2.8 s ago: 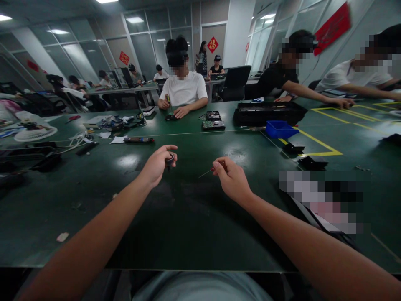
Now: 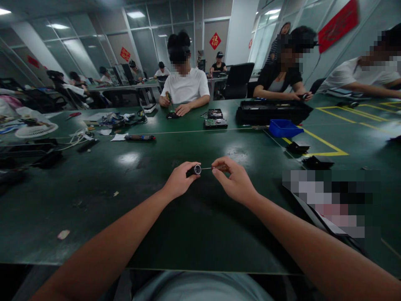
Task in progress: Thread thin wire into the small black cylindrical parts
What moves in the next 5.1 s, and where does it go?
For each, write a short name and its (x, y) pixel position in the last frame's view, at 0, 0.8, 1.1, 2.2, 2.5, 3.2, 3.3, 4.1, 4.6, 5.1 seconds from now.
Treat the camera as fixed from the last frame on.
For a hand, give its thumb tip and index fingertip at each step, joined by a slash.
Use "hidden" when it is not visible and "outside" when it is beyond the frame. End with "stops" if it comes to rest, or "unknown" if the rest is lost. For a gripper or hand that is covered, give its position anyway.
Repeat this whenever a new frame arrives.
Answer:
right hand: (214, 169)/(212, 168) (215, 166)/(213, 164) (215, 165)/(213, 167) (224, 154)/(222, 160) (225, 155)/(223, 159) (218, 162)/(217, 163) (219, 161)/(217, 163) (221, 159)/(219, 161) stops

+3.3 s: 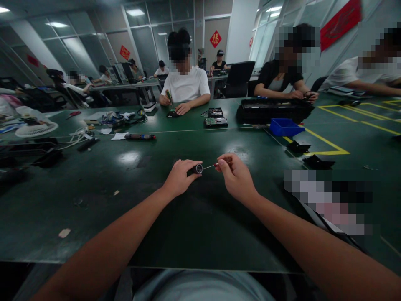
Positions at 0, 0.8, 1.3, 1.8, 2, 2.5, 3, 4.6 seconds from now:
black cylindrical part with silver rim: (195, 170) (195, 169) (196, 170) (195, 171) (195, 171) (193, 168) (195, 169) (177, 158)
left hand: (200, 174)/(202, 163) (200, 174)/(202, 162) (200, 174)/(203, 162) (200, 175)/(202, 164) (200, 175)/(201, 164) (198, 173)/(199, 163) (203, 172)/(200, 166) (188, 158)/(190, 156)

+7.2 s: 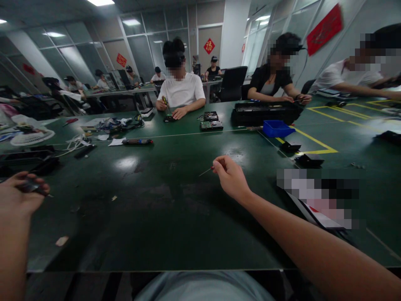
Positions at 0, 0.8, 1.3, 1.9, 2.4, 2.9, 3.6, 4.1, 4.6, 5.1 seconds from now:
black cylindrical part with silver rim: (31, 186) (135, 153) (192, 175) (189, 172) stops
left hand: (42, 175)/(34, 174) (138, 149)/(140, 140) (194, 182)/(204, 171) (190, 177)/(196, 166) stops
right hand: (215, 162)/(213, 165) (215, 162)/(212, 165) (213, 163)/(212, 165) (215, 161)/(213, 164) (215, 162)/(213, 161) (210, 162)/(219, 175) (209, 169)/(209, 168) (214, 161)/(209, 163) (210, 167)/(206, 169) (209, 169)/(207, 170)

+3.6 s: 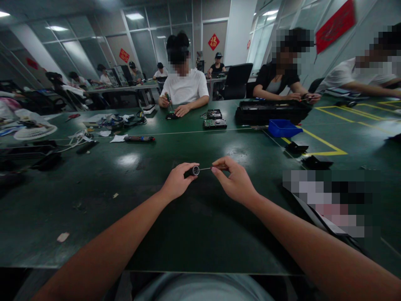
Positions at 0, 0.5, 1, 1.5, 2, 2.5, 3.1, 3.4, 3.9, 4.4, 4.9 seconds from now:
right hand: (214, 169)/(213, 168) (218, 161)/(213, 163) (214, 167)/(210, 169) (213, 169)/(211, 169) (213, 167)/(211, 170) (214, 166)/(212, 169) (216, 164)/(214, 167) (219, 159)/(217, 161) (223, 154)/(223, 160) (219, 158)/(218, 162) (224, 157)/(222, 160)

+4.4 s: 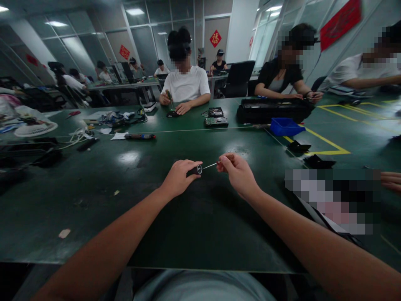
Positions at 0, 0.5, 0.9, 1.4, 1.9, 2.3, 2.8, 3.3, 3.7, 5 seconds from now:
black cylindrical part with silver rim: (195, 171) (195, 170) (194, 171) (194, 170) (186, 163) (188, 176) (188, 175) (174, 165) (145, 155) hidden
left hand: (199, 175)/(203, 163) (198, 175)/(202, 164) (198, 175)/(202, 163) (198, 175)/(201, 164) (193, 165)/(192, 160) (194, 178)/(195, 177) (196, 179)/(195, 178) (184, 158)/(186, 158) (150, 146)/(154, 146) unknown

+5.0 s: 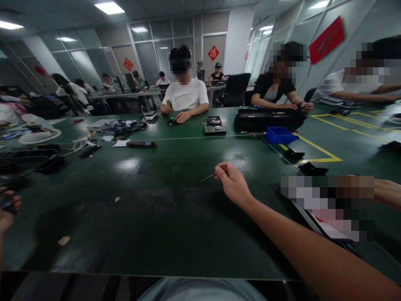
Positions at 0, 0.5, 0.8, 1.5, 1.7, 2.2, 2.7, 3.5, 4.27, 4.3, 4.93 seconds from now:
black cylindrical part with silver rim: hidden hidden hidden (118, 160) (150, 158) (195, 178) stops

